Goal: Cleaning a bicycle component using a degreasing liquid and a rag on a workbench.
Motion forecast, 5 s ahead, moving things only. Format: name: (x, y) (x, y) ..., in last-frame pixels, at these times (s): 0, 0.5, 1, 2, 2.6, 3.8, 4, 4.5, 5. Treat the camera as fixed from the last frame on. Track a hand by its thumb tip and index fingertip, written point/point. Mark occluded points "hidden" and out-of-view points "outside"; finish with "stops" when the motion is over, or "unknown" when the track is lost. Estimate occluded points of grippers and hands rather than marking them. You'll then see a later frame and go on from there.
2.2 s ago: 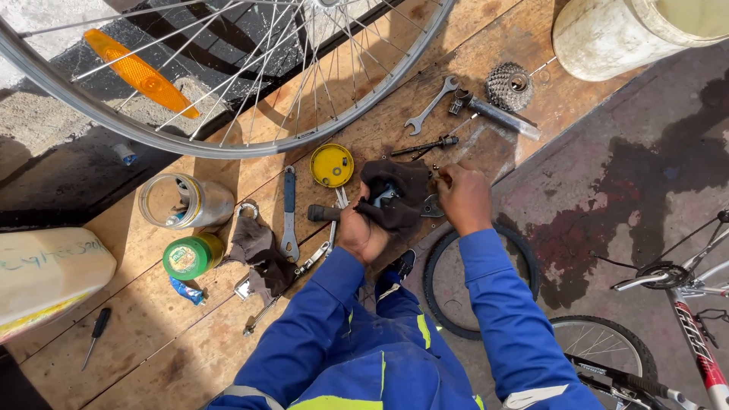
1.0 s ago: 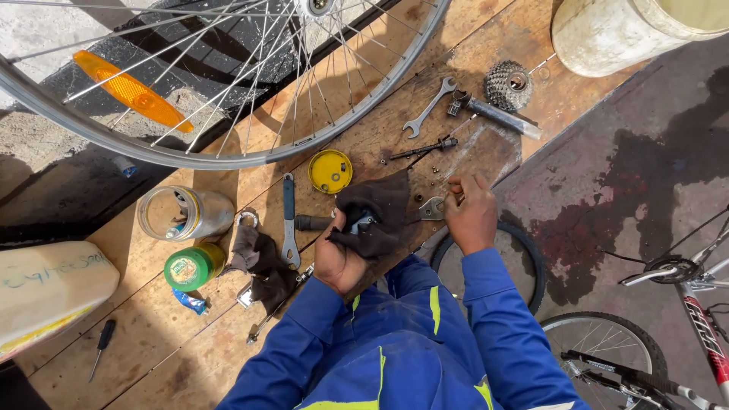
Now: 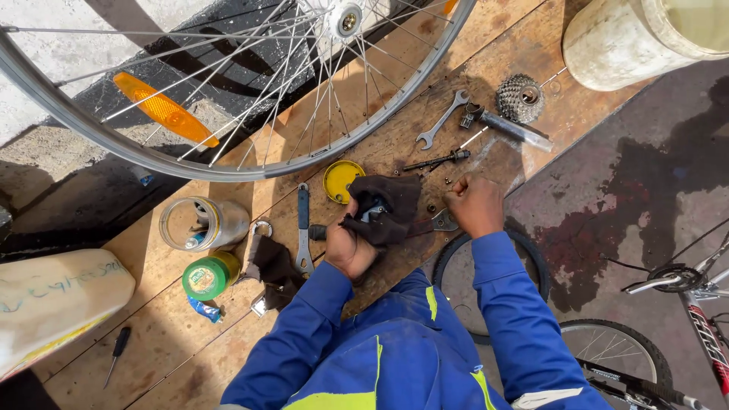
dark brown rag: (384, 208) (396, 202) (387, 206) (388, 202) (392, 203) (389, 200) (374, 200) (370, 201) (373, 193)
bunch of small steel ball bearings: (375, 212) (385, 205) (376, 209) (384, 202) (381, 204) (377, 197) (364, 202) (360, 203) (365, 197)
left hand: (350, 196)/(375, 193) (367, 189)/(389, 184) (357, 196)/(378, 188) (363, 189)/(387, 184) (360, 191)/(382, 184) (355, 185)/(377, 178) (340, 190)/(364, 181) (339, 194)/(360, 182) (342, 185)/(364, 175)
right hand: (452, 197)/(459, 198) (436, 188)/(431, 180) (449, 197)/(450, 194) (410, 194)/(401, 188) (448, 183)/(448, 180) (419, 185)/(419, 178) (438, 190)/(439, 183) (421, 193)/(424, 187) (414, 187)/(414, 184)

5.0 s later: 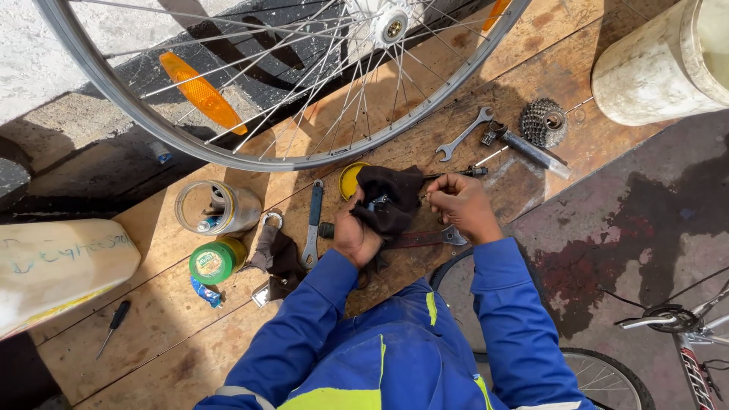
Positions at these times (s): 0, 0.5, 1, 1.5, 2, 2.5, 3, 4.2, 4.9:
dark brown rag: (387, 199) (389, 199) (382, 201) (376, 202) (379, 199) (377, 198) (373, 199) (366, 198) (380, 196)
bunch of small steel ball bearings: (378, 202) (381, 202) (372, 205) (366, 205) (370, 203) (367, 200) (365, 201) (361, 201) (373, 200)
left hand: (357, 188)/(380, 180) (360, 187)/(383, 180) (351, 192)/(374, 184) (347, 194)/(367, 184) (349, 191)/(370, 181) (347, 190)/(369, 180) (346, 191)/(366, 180) (342, 190)/(361, 180) (353, 186)/(374, 177)
right hand: (429, 198)/(429, 195) (459, 189)/(456, 182) (458, 190)/(459, 177) (446, 185)/(446, 183) (433, 187)/(433, 178) (437, 184)/(435, 176) (415, 179)/(405, 173) (405, 180)/(408, 170) (395, 192)/(382, 181)

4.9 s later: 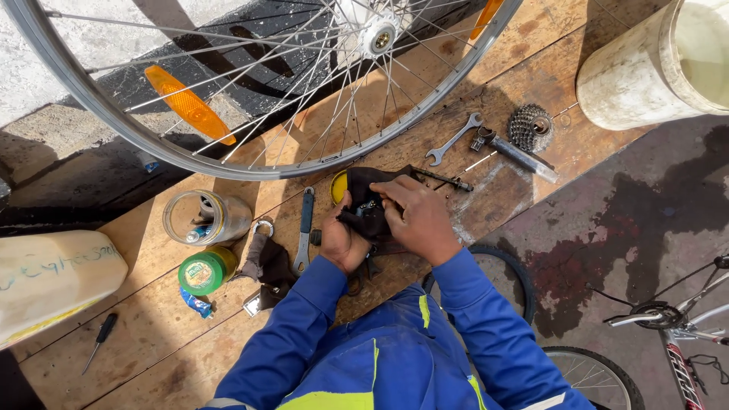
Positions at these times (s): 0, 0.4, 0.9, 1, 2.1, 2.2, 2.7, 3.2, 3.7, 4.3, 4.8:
dark brown rag: (374, 202) (376, 202) (384, 204) (384, 203) (386, 198) (380, 196) (377, 201) (372, 196) (372, 189) (390, 208) (408, 199)
bunch of small steel ball bearings: (367, 206) (366, 208) (374, 209) (375, 206) (380, 201) (372, 201) (370, 204) (365, 202) (367, 205) (382, 211) (396, 202)
left hand: (346, 192)/(367, 183) (344, 195)/(366, 186) (352, 194)/(371, 186) (353, 192)/(371, 183) (360, 191)/(381, 184) (354, 191)/(373, 184) (351, 195)/(369, 185) (346, 193)/(365, 183) (350, 187)/(370, 188) (361, 191)/(380, 183) (362, 189)/(390, 183)
right hand: (388, 199)/(375, 188) (476, 202)/(476, 195) (448, 202)/(446, 198) (444, 202)/(447, 198) (435, 189)/(433, 174) (448, 197)/(450, 184) (429, 192)/(429, 187) (424, 196)/(423, 193) (384, 213)/(376, 208) (422, 181)/(393, 184) (434, 185)/(427, 178)

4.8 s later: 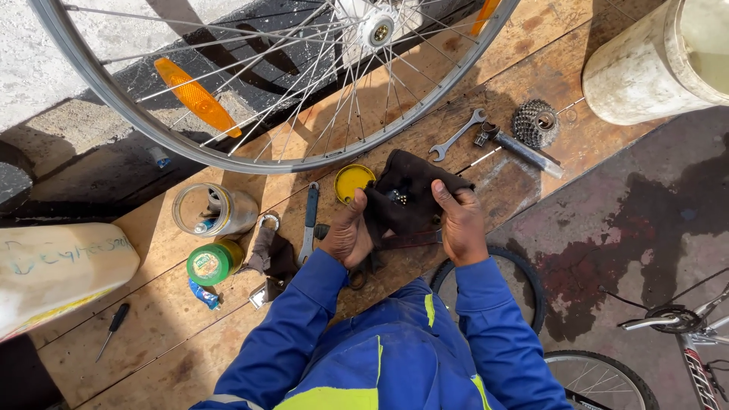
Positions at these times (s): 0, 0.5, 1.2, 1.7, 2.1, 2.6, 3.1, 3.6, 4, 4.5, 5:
dark brown rag: (410, 194) (417, 190) (418, 193) (429, 188) (426, 194) (421, 199) (417, 198) (410, 191) (427, 191) (416, 205) (414, 206)
bunch of small steel ball bearings: (399, 197) (400, 194) (408, 189) (407, 197) (405, 196) (407, 192) (409, 187) (410, 183) (414, 187) (407, 194) (399, 202)
left hand: (365, 184)/(392, 179) (376, 203)/(371, 183) (386, 197)/(388, 177) (393, 192)/(394, 185) (387, 202)/(391, 189) (390, 185)/(415, 182) (384, 182)/(413, 179) (374, 182)/(399, 174) (374, 183)/(396, 173) (385, 179)/(416, 168) (376, 182)/(409, 167)
right hand: (436, 180)/(429, 174) (450, 180)/(444, 167) (442, 190)/(445, 169) (447, 188)/(451, 166) (456, 189)/(453, 174) (407, 218)/(412, 257) (399, 222)/(415, 194) (440, 215)/(425, 239) (495, 199)/(465, 171) (396, 228)/(399, 188) (444, 231)/(418, 201)

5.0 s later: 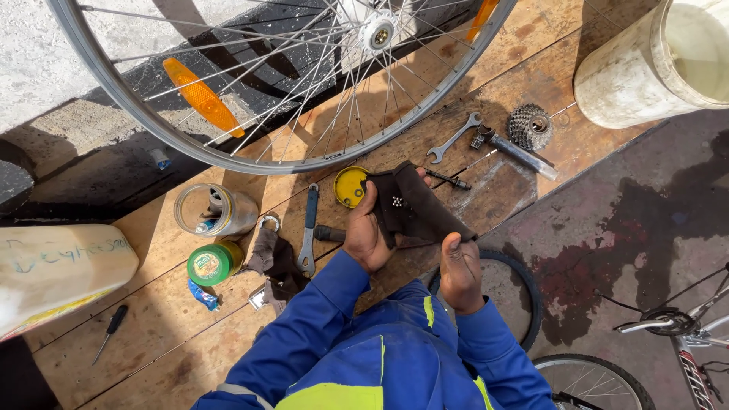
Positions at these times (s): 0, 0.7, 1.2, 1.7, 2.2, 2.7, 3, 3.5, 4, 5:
dark brown rag: (412, 205) (413, 207) (417, 202) (414, 205) (405, 198) (421, 194) (410, 199) (406, 199) (405, 197) (364, 196)
bunch of small steel ball bearings: (398, 202) hidden hidden hidden (391, 197) (388, 196) hidden hidden hidden (357, 197)
left hand: (375, 182)/(406, 168) (393, 177)/(420, 172) (385, 180)/(411, 177) (380, 184)/(407, 182) (368, 190)/(391, 182) (363, 190)/(383, 181) (377, 185)/(402, 182) (375, 185)/(402, 183) (373, 182)/(401, 180) (331, 186)/(355, 178)
right hand: (441, 228)/(416, 200) (415, 231)/(409, 237) (390, 225)/(405, 253) (394, 226)/(409, 255) (445, 203)/(423, 222) (450, 206)/(452, 192) (390, 214)/(402, 238) (395, 220)/(408, 247) (387, 226)/(394, 250) (439, 172)/(429, 182)

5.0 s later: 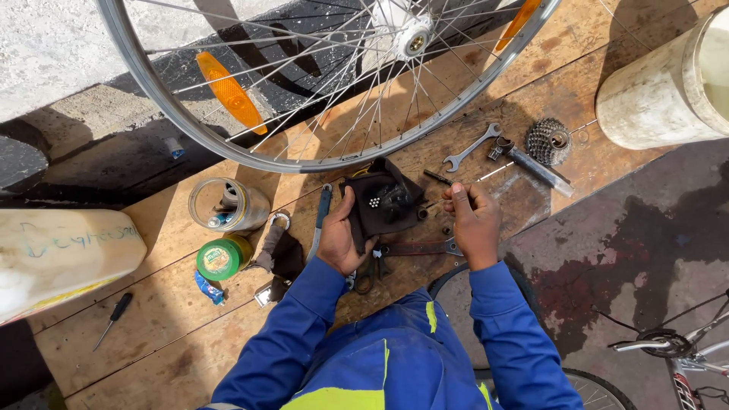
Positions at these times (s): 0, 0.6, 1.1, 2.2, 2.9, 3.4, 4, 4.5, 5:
dark brown rag: (382, 202) (377, 207) (372, 202) (419, 174) (445, 149) (439, 148) (445, 153) (443, 156) (441, 161)
bunch of small steel ball bearings: (374, 203) (366, 209) (364, 205) (412, 175) (439, 145) (432, 146) (436, 152) (436, 155) (434, 160)
left hand: (349, 189)/(373, 183) (341, 200)/(367, 194) (339, 189)/(369, 184) (391, 153)/(417, 153) (421, 122)/(443, 131) (415, 121)/(436, 130) (422, 125)/(443, 135) (420, 130)/(443, 140) (417, 138)/(435, 144)
right hand: (460, 184)/(447, 192) (418, 139)/(406, 126) (423, 136)/(411, 122) (443, 78)/(444, 75) (449, 64)/(449, 73) (459, 69)/(467, 77) (476, 80)/(479, 88) (503, 76)/(504, 83) (516, 67)/(517, 65)

